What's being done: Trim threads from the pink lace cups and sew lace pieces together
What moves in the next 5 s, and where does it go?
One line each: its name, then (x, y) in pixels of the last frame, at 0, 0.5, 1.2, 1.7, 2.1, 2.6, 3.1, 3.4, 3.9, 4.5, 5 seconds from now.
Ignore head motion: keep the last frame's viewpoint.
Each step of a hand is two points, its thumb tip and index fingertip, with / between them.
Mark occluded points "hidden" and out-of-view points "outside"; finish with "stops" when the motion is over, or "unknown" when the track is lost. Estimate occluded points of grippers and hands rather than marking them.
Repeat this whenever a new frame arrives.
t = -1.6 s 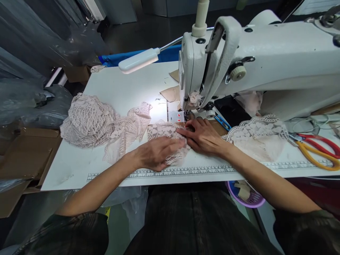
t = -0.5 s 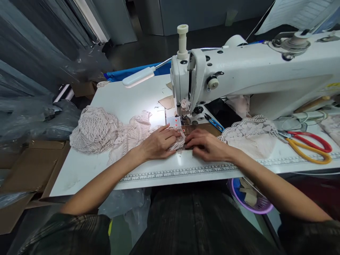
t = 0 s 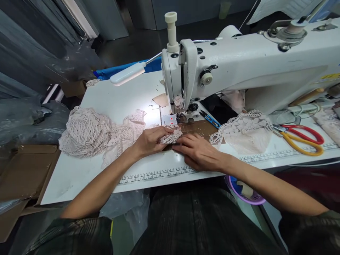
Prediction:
pink lace cup piece: (170, 135) (171, 139) (168, 128) (170, 133) (169, 140) (165, 129) (162, 133) (164, 133) stops
left hand: (171, 142)/(171, 139) (169, 150)/(175, 149) (169, 140)/(176, 125) (168, 137)/(171, 127) (167, 139)/(168, 132) (163, 137)/(167, 136) (174, 147)/(176, 146) (175, 148)/(179, 145) (171, 144)/(175, 141) (174, 149)/(178, 146) (176, 154)/(178, 146)
right hand: (185, 155)/(175, 152) (187, 142)/(176, 138) (182, 148)/(171, 143) (250, 119)/(237, 128) unknown

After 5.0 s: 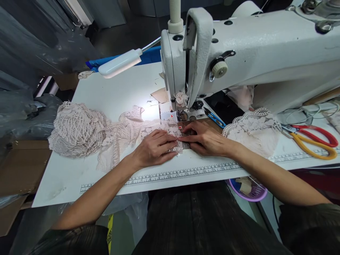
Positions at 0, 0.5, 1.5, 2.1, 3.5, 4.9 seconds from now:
pink lace cup piece: (165, 132) (166, 138) (170, 138) (170, 136) (169, 135) (169, 131)
left hand: (176, 156)/(179, 147) (177, 145)/(176, 132) (176, 142)/(178, 132) (175, 138)/(178, 127) (175, 135)/(179, 125) (176, 134)/(179, 126)
right hand: (190, 144)/(177, 142) (188, 144)/(178, 143) (188, 144)/(178, 142) (188, 140)/(177, 136) (187, 138)/(176, 134) (188, 137)/(178, 132)

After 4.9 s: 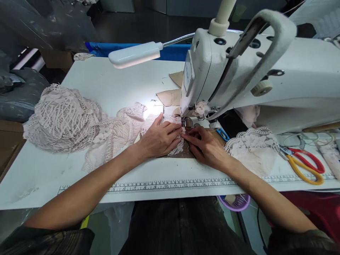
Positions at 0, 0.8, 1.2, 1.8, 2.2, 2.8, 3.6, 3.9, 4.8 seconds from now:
pink lace cup piece: (171, 136) (172, 129) (171, 125) (172, 124) (171, 125) (172, 126) (172, 129) (172, 126) (170, 124)
blue thread snips: (222, 134) (222, 134) (222, 134) (222, 134) (222, 134) (222, 134) (216, 126) (216, 122) hidden
left hand: (180, 140)/(183, 132) (175, 147)/(180, 142) (176, 131)/(177, 129) (176, 134)/(180, 133) (177, 142)/(180, 140) (178, 144)/(181, 143) (179, 144)/(180, 146) (179, 137)/(181, 133) (179, 133)/(176, 119)
right hand: (190, 145)/(181, 138) (201, 137)/(195, 138) (192, 147)/(179, 139) (192, 145)/(179, 137) (193, 148)/(181, 144) (194, 148)/(181, 144) (211, 126)/(211, 123) (216, 126)/(215, 129) (183, 131)/(185, 133)

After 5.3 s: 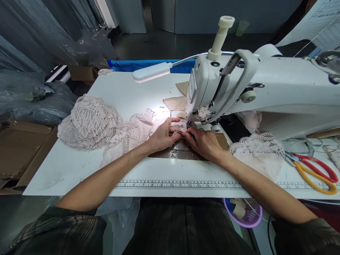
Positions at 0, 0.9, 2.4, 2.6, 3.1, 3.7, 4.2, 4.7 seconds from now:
pink lace cup piece: (176, 127) (179, 129) (176, 125) (176, 124) (174, 121) (173, 118) (173, 115) (170, 116)
pink lace cup piece with scalloped edge: (259, 153) (259, 153) (259, 153) (259, 153) (259, 153) (259, 153) (259, 153) (250, 150)
left hand: (184, 135)/(181, 123) (182, 144)/(186, 145) (185, 148)/(186, 140) (185, 147)/(185, 139) (185, 146)/(186, 135) (185, 146)/(186, 131) (182, 136)/(185, 130) (179, 129)/(174, 130)
right hand: (183, 134)/(187, 136) (197, 139)/(189, 136) (193, 140)/(186, 132) (194, 140)/(187, 134) (194, 140)/(187, 134) (205, 124)/(201, 133) (216, 130)/(212, 125) (250, 154)/(240, 148)

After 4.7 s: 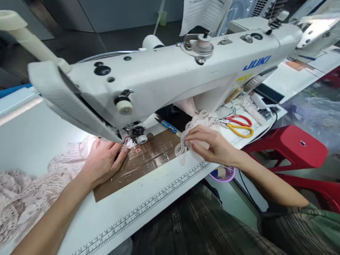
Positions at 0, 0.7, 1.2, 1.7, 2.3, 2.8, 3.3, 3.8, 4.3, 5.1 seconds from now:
pink lace cup piece: (104, 144) (106, 148) (106, 148) (106, 148) (106, 148) (105, 143) (100, 134) (105, 139) stops
pink lace cup piece with scalloped edge: (198, 133) (172, 159) (157, 166) (142, 178) (142, 185) (129, 178) (125, 177) (133, 172) (124, 169) (124, 170)
left hand: (125, 149)/(123, 152) (151, 171)/(164, 163) (134, 186)/(130, 189) (132, 170)/(134, 162) (127, 186)/(128, 187) (120, 145)/(120, 142) (119, 136)/(124, 133) (133, 174)/(135, 155) (129, 189)/(131, 183) (137, 181)/(139, 179)
right hand: (191, 144)/(183, 142) (152, 200)/(150, 193) (164, 152)/(165, 144) (149, 158)/(142, 158) (140, 181)/(142, 185) (140, 169)/(143, 166) (149, 156)/(135, 157) (148, 167)/(136, 168) (151, 164)/(134, 165) (151, 161)/(134, 160)

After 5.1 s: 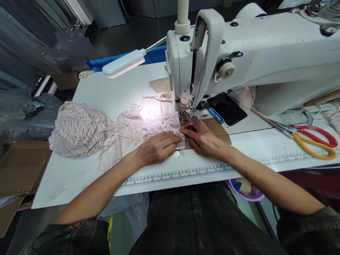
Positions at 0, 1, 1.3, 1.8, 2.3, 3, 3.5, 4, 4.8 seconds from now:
pink lace cup piece with scalloped edge: (164, 138) (168, 138) (167, 139) (169, 139) (169, 135) stops
left hand: (177, 149)/(178, 148) (179, 146)/(180, 134) (179, 149)/(179, 132) (179, 147)/(181, 131) (180, 140)/(181, 127) (178, 137)/(179, 125) stops
right hand: (190, 138)/(177, 132) (192, 145)/(181, 142) (191, 144)/(181, 142) (191, 144)/(180, 142) (190, 139)/(179, 135) (189, 138)/(179, 133) stops

